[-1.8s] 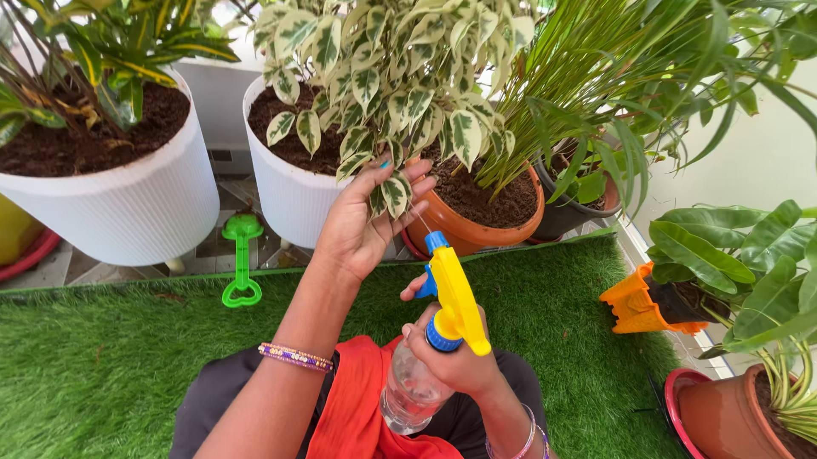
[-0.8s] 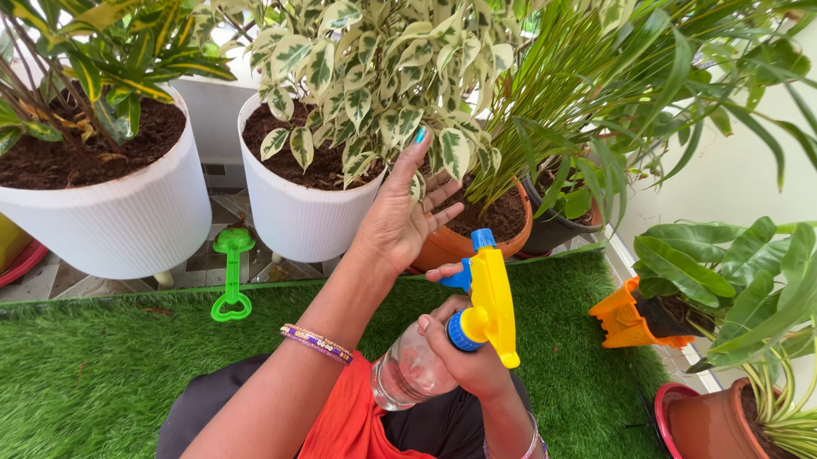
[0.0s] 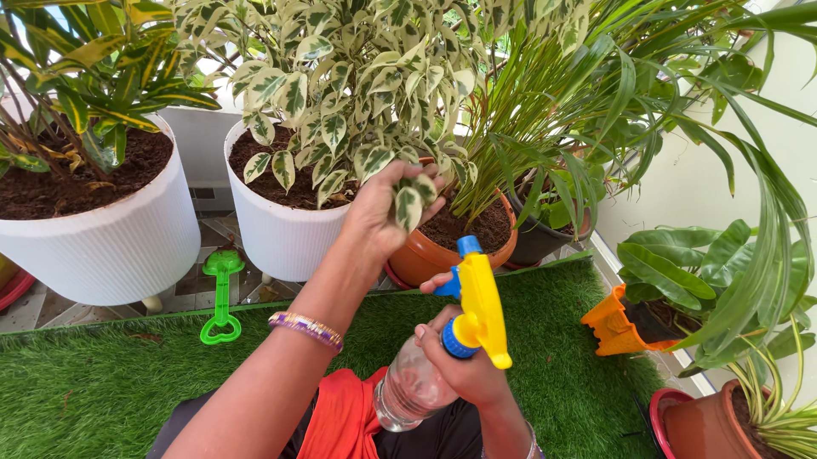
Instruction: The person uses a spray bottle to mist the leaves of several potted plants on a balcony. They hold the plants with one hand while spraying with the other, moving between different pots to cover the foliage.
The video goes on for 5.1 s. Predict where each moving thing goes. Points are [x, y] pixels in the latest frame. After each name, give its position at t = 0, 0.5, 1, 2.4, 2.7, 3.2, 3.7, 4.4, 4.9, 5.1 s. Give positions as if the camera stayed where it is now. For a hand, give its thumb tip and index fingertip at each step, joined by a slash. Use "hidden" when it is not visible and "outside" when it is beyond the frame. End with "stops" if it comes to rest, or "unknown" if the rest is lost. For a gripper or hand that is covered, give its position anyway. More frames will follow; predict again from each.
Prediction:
clear spray bottle with yellow and blue trigger head: [446, 352] [433, 357] [438, 352] [459, 339] [457, 337] [445, 339] [432, 341] [382, 294] [378, 278] [378, 270]
left hand: [415, 169]/[424, 167] [404, 188]/[416, 181] [400, 174]/[411, 176] [392, 176]/[398, 170] [390, 191]/[397, 178] [389, 186]/[397, 177] [341, 177]/[352, 176] [239, 55]/[258, 60] [305, 39]/[306, 36] [336, 68]/[319, 37]
right hand: [418, 332]/[435, 289] [404, 339]/[423, 289] [412, 332]/[431, 287] [429, 320]/[454, 270] [426, 319]/[448, 268] [414, 323]/[435, 271] [400, 322]/[424, 259] [346, 268]/[360, 194] [342, 236]/[353, 170] [344, 232]/[360, 162]

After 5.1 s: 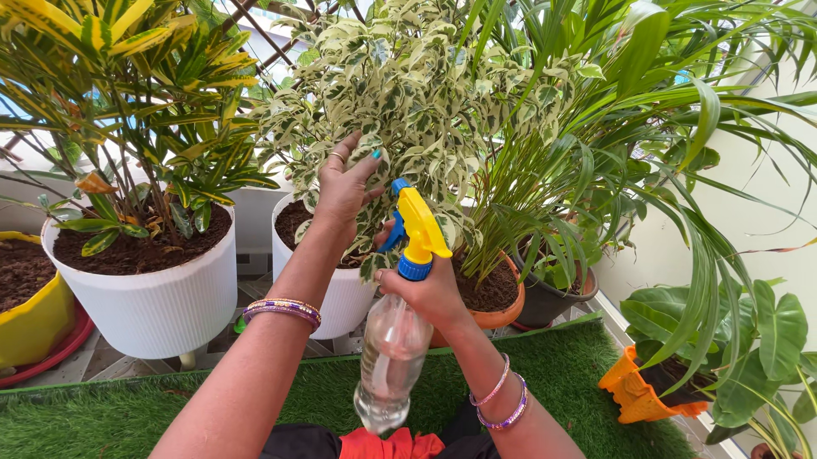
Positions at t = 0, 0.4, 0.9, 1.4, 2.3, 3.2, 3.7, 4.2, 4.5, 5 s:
clear spray bottle with yellow and blue trigger head: [405, 306] [402, 299] [345, 285] [258, 258] [271, 294] [277, 314] [269, 312] [262, 293] [253, 288] [251, 284]
left hand: [374, 157]/[360, 135] [345, 160]/[343, 148] [210, 142]/[231, 137] [80, 82]/[115, 90] [136, 119]/[162, 117] [145, 131]/[169, 125] [116, 112]/[145, 107] [12, 79]/[45, 83] [7, 36]/[67, 49] [8, 54]/[83, 70]
right hand: [379, 275]/[391, 223] [376, 269]/[393, 214] [313, 260]/[327, 194] [217, 227]/[221, 159] [221, 275]/[214, 213] [232, 294]/[227, 222] [223, 290]/[221, 214] [219, 271]/[220, 192] [204, 266]/[208, 183] [202, 265]/[204, 183]

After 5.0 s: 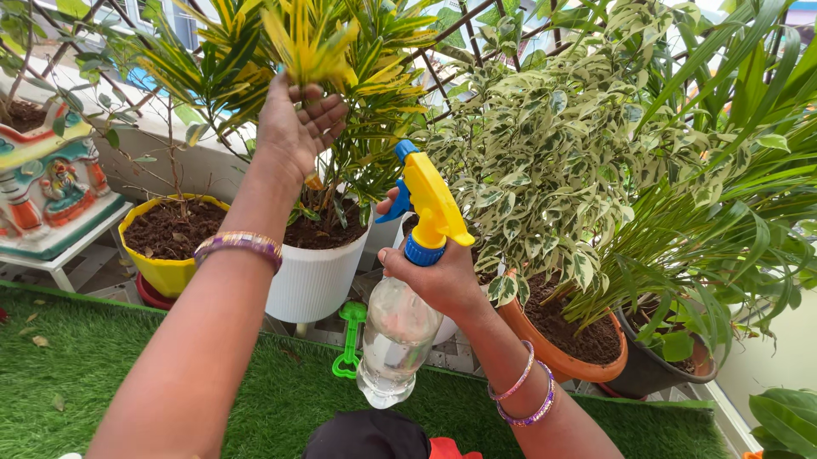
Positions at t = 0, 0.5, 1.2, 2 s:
clear spray bottle with yellow and blue trigger head: [412, 278] [401, 310] [393, 310] [385, 292]
left hand: [278, 73]/[314, 88] [297, 126]/[329, 130] [296, 124]/[328, 130] [199, 127]/[209, 130]
right hand: [381, 253]/[397, 189] [364, 279]/[367, 219] [359, 281]/[365, 214] [357, 269]/[368, 203]

